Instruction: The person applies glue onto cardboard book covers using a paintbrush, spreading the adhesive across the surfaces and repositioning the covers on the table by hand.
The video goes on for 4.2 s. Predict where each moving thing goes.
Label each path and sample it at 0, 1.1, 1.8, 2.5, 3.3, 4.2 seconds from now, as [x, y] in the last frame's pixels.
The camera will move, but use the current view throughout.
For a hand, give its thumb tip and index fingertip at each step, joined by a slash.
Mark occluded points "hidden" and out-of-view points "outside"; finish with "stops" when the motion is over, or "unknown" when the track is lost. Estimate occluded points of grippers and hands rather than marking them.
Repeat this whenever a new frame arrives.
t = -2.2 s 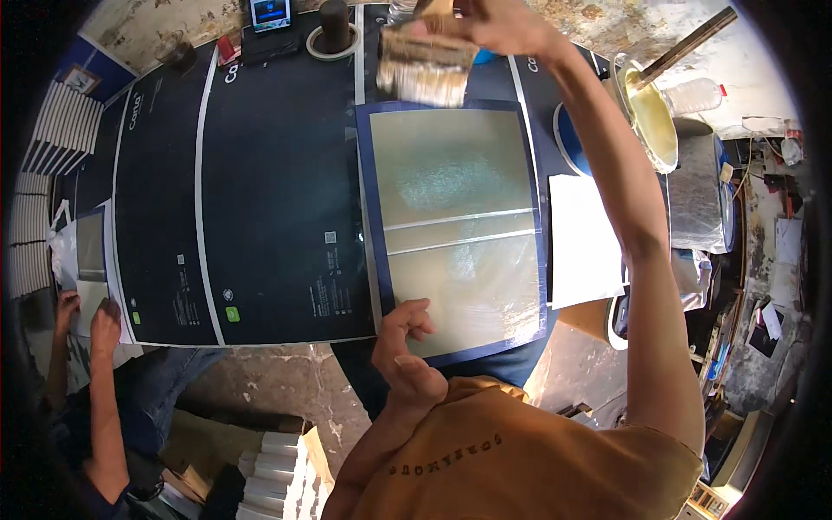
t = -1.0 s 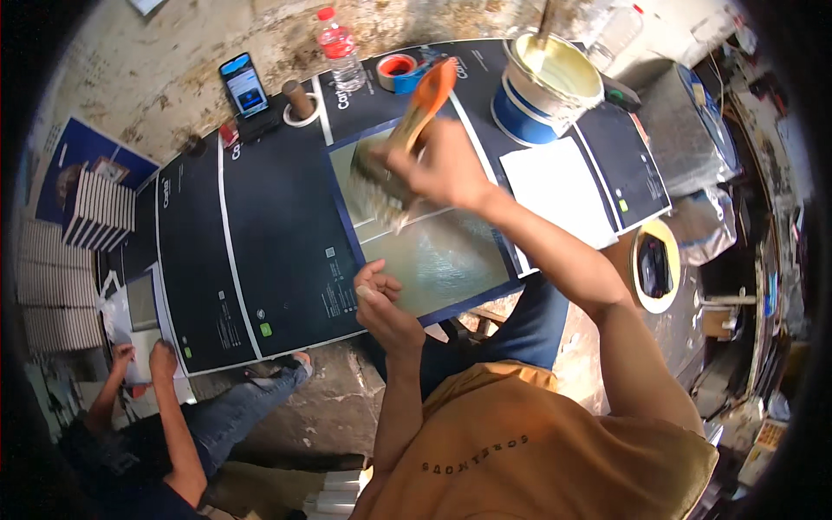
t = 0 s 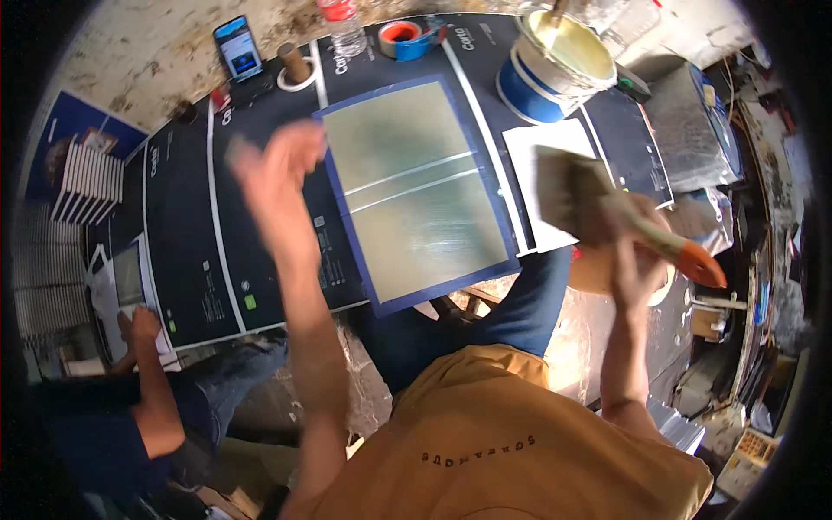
wide paintbrush with orange-tipped handle: [621, 218] [379, 272] [411, 257] [423, 384] [357, 305] [471, 304]
left hand: [278, 154]/[323, 135] [400, 63]/[371, 96] [405, 72]/[367, 87] [410, 77]/[370, 85] [398, 73]/[362, 80] [409, 64]/[359, 87]
right hand: [593, 218]/[592, 209] [387, 277]/[365, 257] [409, 272]/[387, 247] [427, 372]/[408, 357] [370, 301]/[350, 283] [472, 290]/[447, 279]

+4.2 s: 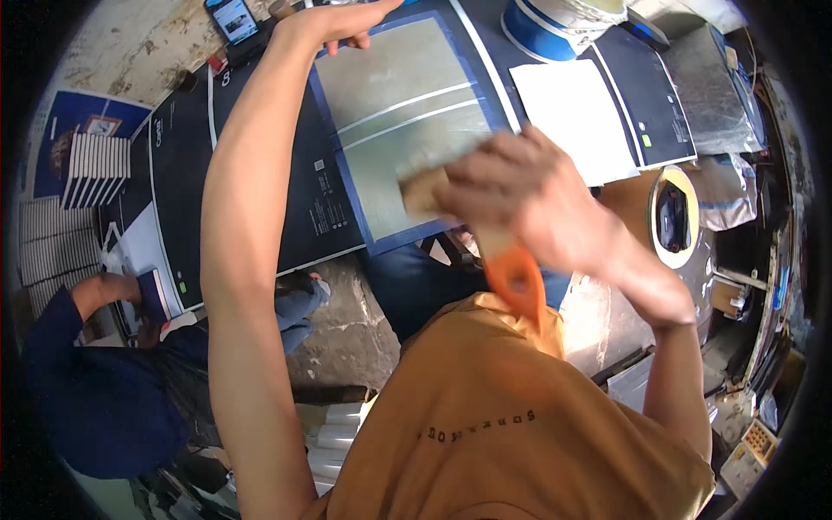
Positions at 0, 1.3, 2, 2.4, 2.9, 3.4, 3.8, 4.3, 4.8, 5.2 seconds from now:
wide paintbrush with orange-tipped handle: [478, 227] [652, 206] [621, 106] [467, 35] [441, 3] outside [383, 12] outside [581, 72] [606, 83]
blue-edged cardboard book cover: [410, 117] [410, 117] [410, 117] [410, 117] [410, 117] [410, 117] [410, 117] [410, 117] [430, 117] [393, 123]
left hand: outside/[375, 22] [382, 34]/[356, 50] [392, 224]/[378, 200] [394, 225]/[376, 203] [398, 223]/[378, 202] [396, 228]/[380, 204] [398, 227]/[379, 211] [394, 221]/[376, 200] [382, 190]/[366, 179] [324, 135]/[288, 114]
right hand: [481, 213]/[453, 198] [633, 216]/[623, 186] [581, 90]/[586, 89] [441, 38]/[464, 47] outside [334, 8]/outside outside outside [560, 66]/[564, 67] [589, 61]/[585, 57]

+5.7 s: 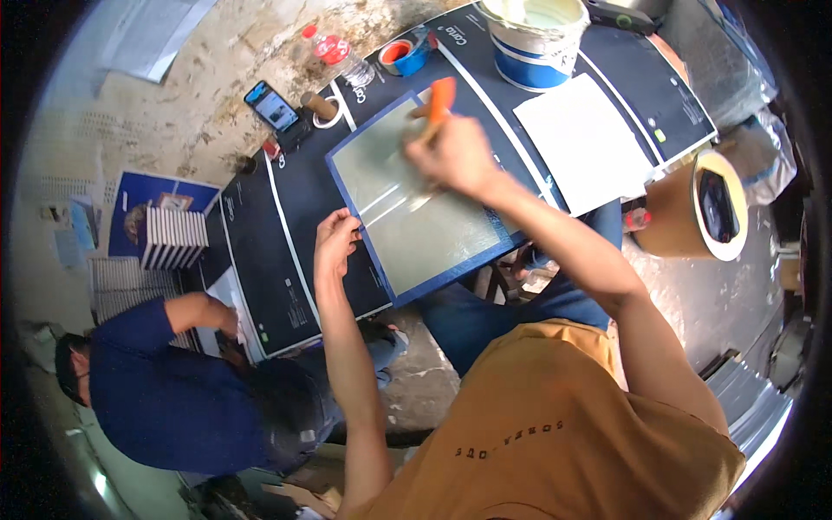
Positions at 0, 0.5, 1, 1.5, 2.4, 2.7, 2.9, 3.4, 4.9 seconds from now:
wide paintbrush with orange-tipped handle: [429, 140] [405, 185] [563, 193] [621, 191] [646, 132] [628, 130] [627, 138] [641, 137] [624, 134]
blue-edged cardboard book cover: [410, 191] [412, 190] [412, 192] [418, 186] [308, 269] stops
left hand: [357, 218]/[354, 213] [360, 215]/[358, 210] [355, 220]/[355, 214] [360, 218]/[359, 209] [269, 265]/[259, 263] [308, 168]/[294, 161] [369, 131]/[354, 121] [398, 127]/[380, 117] [394, 127]/[378, 119]
right hand: [418, 143]/[428, 143] [401, 186]/[406, 149] [543, 177]/[559, 128] [613, 172]/[628, 133] [655, 111]/[661, 82] [640, 107]/[648, 76] [636, 111]/[648, 80] [645, 114]/[645, 95] [633, 114]/[630, 95]

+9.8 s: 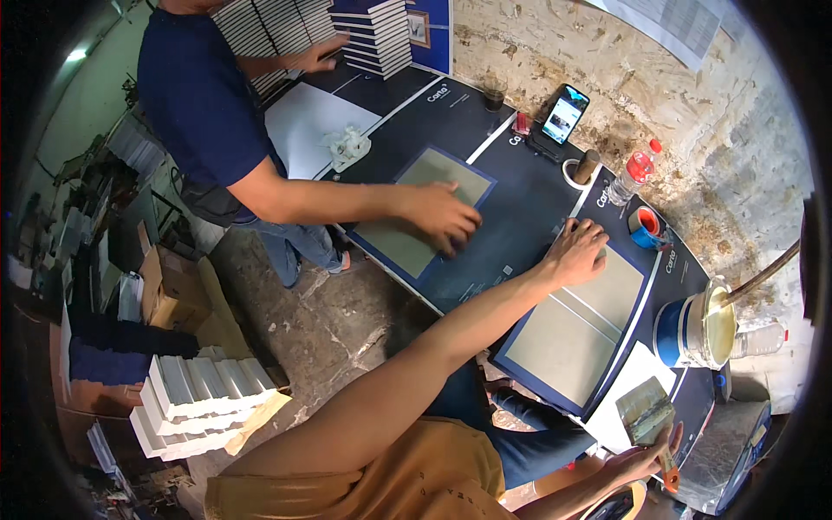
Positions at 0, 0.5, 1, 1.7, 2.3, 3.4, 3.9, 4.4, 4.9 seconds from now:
wide paintbrush with orange-tipped handle: [654, 429] [656, 433] [702, 435] [751, 321] [745, 317] [746, 279] [633, 270] [606, 348] [595, 377]
left hand: [603, 259]/[604, 239] [605, 261]/[608, 241] [600, 258]/[604, 239] [595, 253]/[600, 234] [597, 253]/[601, 235] [556, 292]/[569, 289] [544, 327]/[553, 328] [504, 320]/[536, 313] [509, 326]/[538, 309]
right hand: [672, 432]/[677, 424] [674, 436]/[681, 428] [714, 435]/[722, 434] [758, 313]/[756, 319] [753, 307]/[754, 315] [751, 260]/[754, 262] [635, 263]/[648, 251] [606, 340]/[612, 341] [591, 371]/[597, 370]

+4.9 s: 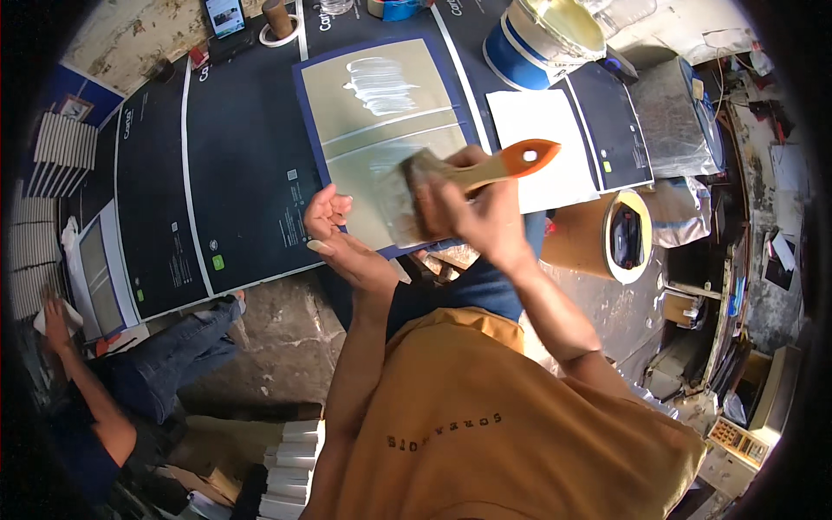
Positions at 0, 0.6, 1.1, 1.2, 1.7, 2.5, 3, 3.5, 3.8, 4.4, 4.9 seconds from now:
wide paintbrush with orange-tipped handle: [465, 179] [519, 131] [428, 46] [496, 46] [527, 127] [528, 189] [470, 103] [449, 1] [414, 32] [462, 62] [407, 109]
left hand: [310, 246]/[332, 186] [318, 248]/[338, 189] [335, 227]/[353, 177] [327, 235]/[350, 180] [304, 275]/[314, 200] [305, 246]/[336, 190] [331, 219]/[365, 185] [344, 207]/[371, 185] [337, 210]/[367, 189] [328, 219]/[361, 190] [308, 239]/[328, 186]
right hand: [452, 180]/[461, 169] [500, 125]/[503, 123] [402, 45]/[419, 47] [462, 41]/[474, 45] [504, 117]/[510, 114] [515, 177]/[520, 170] [467, 102]/[474, 88] outside [412, 17]/[422, 11] [460, 57]/[467, 64] [402, 114]/[409, 104]

